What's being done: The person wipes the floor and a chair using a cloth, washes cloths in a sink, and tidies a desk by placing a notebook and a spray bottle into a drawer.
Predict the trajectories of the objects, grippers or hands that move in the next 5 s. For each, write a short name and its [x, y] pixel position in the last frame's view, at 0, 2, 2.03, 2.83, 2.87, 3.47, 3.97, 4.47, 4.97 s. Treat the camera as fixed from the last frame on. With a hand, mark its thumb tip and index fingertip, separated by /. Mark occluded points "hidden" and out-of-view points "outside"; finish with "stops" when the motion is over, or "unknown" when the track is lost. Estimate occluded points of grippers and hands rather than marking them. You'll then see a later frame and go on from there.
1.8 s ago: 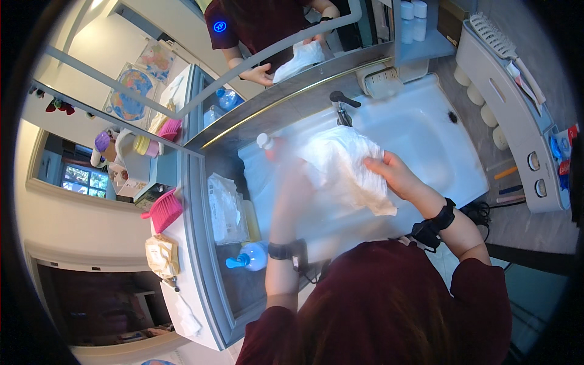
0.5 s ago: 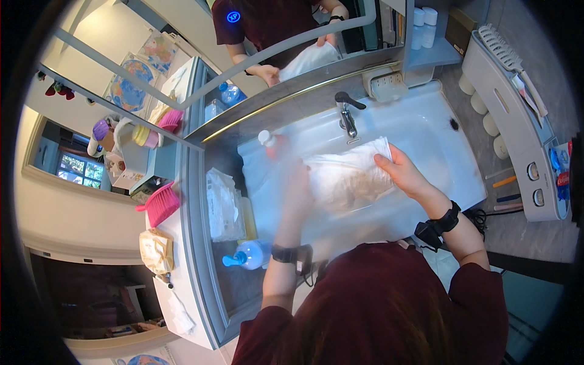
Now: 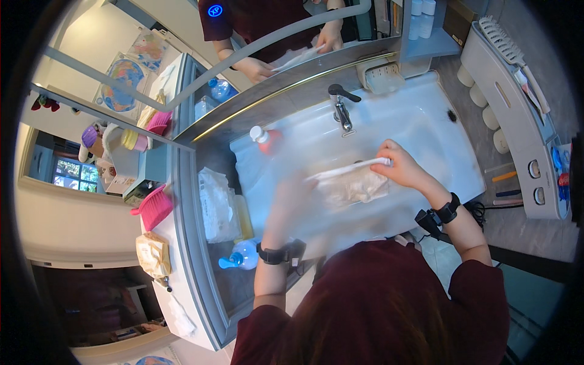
white wet wipe cloth: [351, 182] [346, 173] [344, 172] [342, 171] [343, 170] [342, 173] [341, 175] [347, 162] [350, 156]
left hand: [313, 185]/[311, 179] [334, 163]/[345, 166] [332, 161]/[343, 165] [324, 162]/[337, 168] [321, 162]/[334, 168] [333, 164]/[342, 163] [321, 169]/[332, 169] [354, 167]/[348, 153] [351, 162]/[350, 155]
right hand: [376, 166]/[373, 155] [340, 161]/[342, 163] [339, 161]/[341, 164] [354, 150]/[353, 158] [356, 148]/[355, 157] [329, 163]/[338, 168] [349, 152]/[353, 158] [345, 145]/[349, 154] [346, 171]/[351, 150]

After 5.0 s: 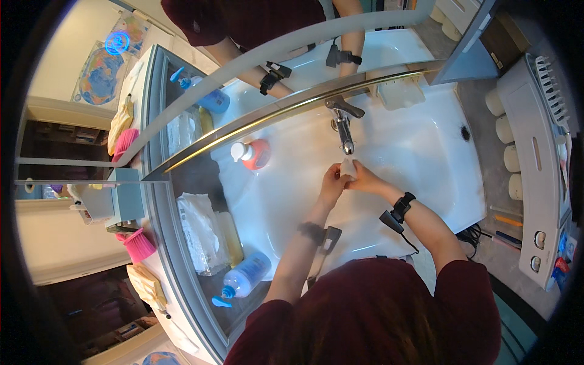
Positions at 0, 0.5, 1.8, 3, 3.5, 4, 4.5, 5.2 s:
white wet wipe cloth: [348, 169] hidden [351, 170] [340, 196] [306, 270] [278, 323] [238, 351] [171, 302]
crumpled white tissue: [183, 338] [183, 338] [183, 338] [183, 338] [183, 338] [183, 338] [215, 359] [170, 295]
left hand: [348, 177]/[347, 168] [345, 189]/[352, 173] [349, 155]/[354, 156] [340, 190]/[343, 188] [346, 206]/[334, 192] [283, 324]/[273, 316] [239, 353]/[236, 347] [169, 322]/[167, 319]
right hand: [342, 188]/[348, 161] [346, 197]/[351, 196] [372, 148]/[368, 135] [390, 209]/[384, 196] [373, 225]/[365, 212] [201, 359]/[184, 349] [217, 363]/[209, 362] [163, 324]/[166, 320]

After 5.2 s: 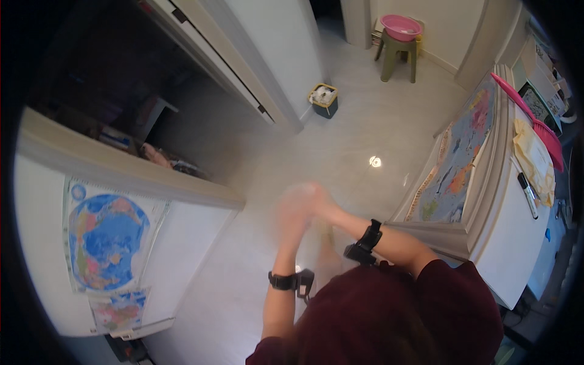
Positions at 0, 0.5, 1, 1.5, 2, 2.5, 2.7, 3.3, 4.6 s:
white wet wipe cloth: [372, 182] [346, 80] [380, 17] hidden hidden hidden hidden hidden hidden
crumpled white tissue: [420, 178] [404, 101] [414, 46] [422, 22] [424, 17] [411, 11] [405, 9] hidden [421, 36]
left hand: [302, 200]/[298, 193] [354, 76]/[356, 78] [381, 8]/[383, 12] outside [399, 4]/[400, 6] [397, 1]/[398, 3] outside/[397, 2] outside [384, 24]/[382, 26]
right hand: [295, 196]/[297, 192] [399, 92]/[405, 94] [411, 38]/[414, 41] [419, 16]/[422, 18] [422, 12]/[423, 14] [410, 7]/[408, 7] [402, 4]/[400, 6] [400, 3]/[401, 4] [419, 32]/[417, 36]

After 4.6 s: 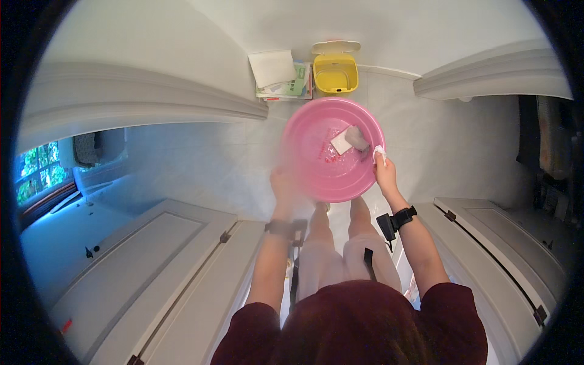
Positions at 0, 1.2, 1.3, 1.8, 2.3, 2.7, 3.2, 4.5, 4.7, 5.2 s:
crumpled white tissue: [380, 153] [448, 201] [463, 200] [511, 176] [540, 152] [550, 141] [564, 117] [564, 131] [563, 122] hidden
pink plastic basin: [333, 150] [404, 151] [423, 147] [497, 116] [521, 125] [544, 105] hidden [559, 99] [557, 91] hidden
left hand: [290, 168]/[286, 167] [403, 143]/[400, 143] [449, 143]/[440, 152] [530, 105]/[522, 111] [547, 122]/[549, 121] unknown
right hand: [377, 154]/[372, 163] [439, 202]/[438, 192] [455, 199]/[454, 191] [513, 167]/[508, 165] [529, 163]/[526, 163] [553, 136]/[550, 135] unknown

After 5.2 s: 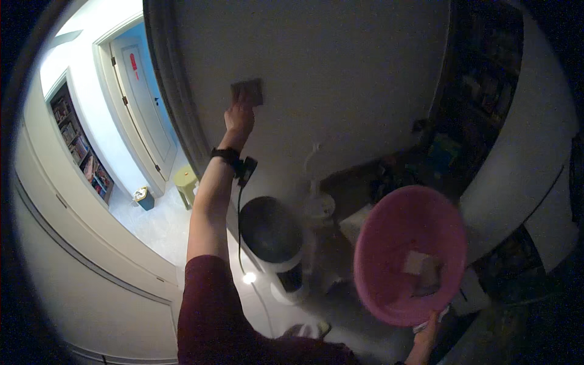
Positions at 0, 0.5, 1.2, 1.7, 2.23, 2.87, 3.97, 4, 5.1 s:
white wet wipe cloth: hidden hidden [290, 209] [343, 230] hidden hidden hidden hidden hidden
crumpled white tissue: [433, 319] [419, 317] [395, 311] [385, 325] [395, 309] [428, 222] [389, 199] [385, 198] [395, 219]
pink plastic basin: [410, 255] [358, 242] [354, 255] [389, 271] [407, 267] [417, 195] [408, 199] stops
dark floral patchwork bag: [394, 182] [394, 182] [394, 182] [394, 182] [394, 182] [394, 182] [394, 182] [371, 175] [366, 196]
left hand: [245, 110]/[247, 92] [251, 112]/[247, 95] [298, 209]/[302, 193] [350, 231]/[356, 226] [361, 245]/[366, 240] [361, 224]/[363, 219] [363, 212]/[359, 208] [363, 211]/[359, 208] [366, 198]/[364, 207]
right hand: [435, 309]/[434, 306] [407, 285]/[408, 279] [386, 305]/[386, 300] [380, 315]/[385, 313] [400, 302]/[405, 301] [429, 213]/[428, 214] [388, 203]/[390, 200] [383, 203]/[385, 199] [390, 218]/[395, 210]

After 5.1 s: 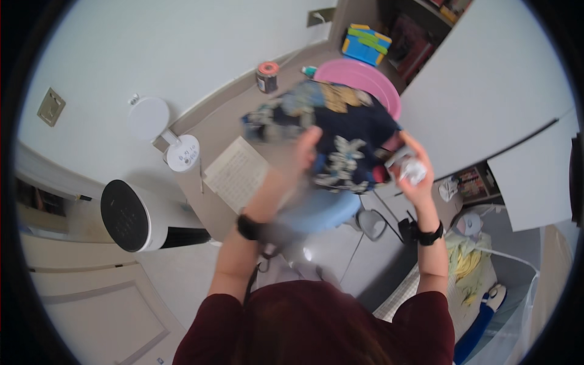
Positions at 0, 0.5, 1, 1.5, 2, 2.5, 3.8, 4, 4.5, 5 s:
crumpled white tissue: [411, 170] [417, 197] [329, 219] [214, 263] [134, 205] [98, 167] hidden hidden hidden [165, 118]
dark floral patchwork bag: [327, 132] [248, 235] [228, 266] [197, 294] [149, 239] [110, 203] [74, 164] [71, 159] [98, 122] [177, 111]
left hand: [315, 128]/[312, 153] [222, 276]/[223, 253] [192, 315]/[189, 298] [193, 311]/[186, 309] [133, 251]/[133, 247] [94, 205]/[96, 201] [75, 154]/[77, 159] [72, 152]/[73, 157] [90, 128]/[86, 134] [176, 126]/[182, 137]
right hand: [396, 168]/[403, 146] [411, 202]/[411, 195] [323, 230]/[318, 228] [195, 268]/[187, 264] [139, 229]/[133, 221] [99, 174]/[97, 169] [77, 149]/[73, 145] [74, 148]/[70, 145] [88, 131]/[82, 128] [172, 116]/[164, 123]

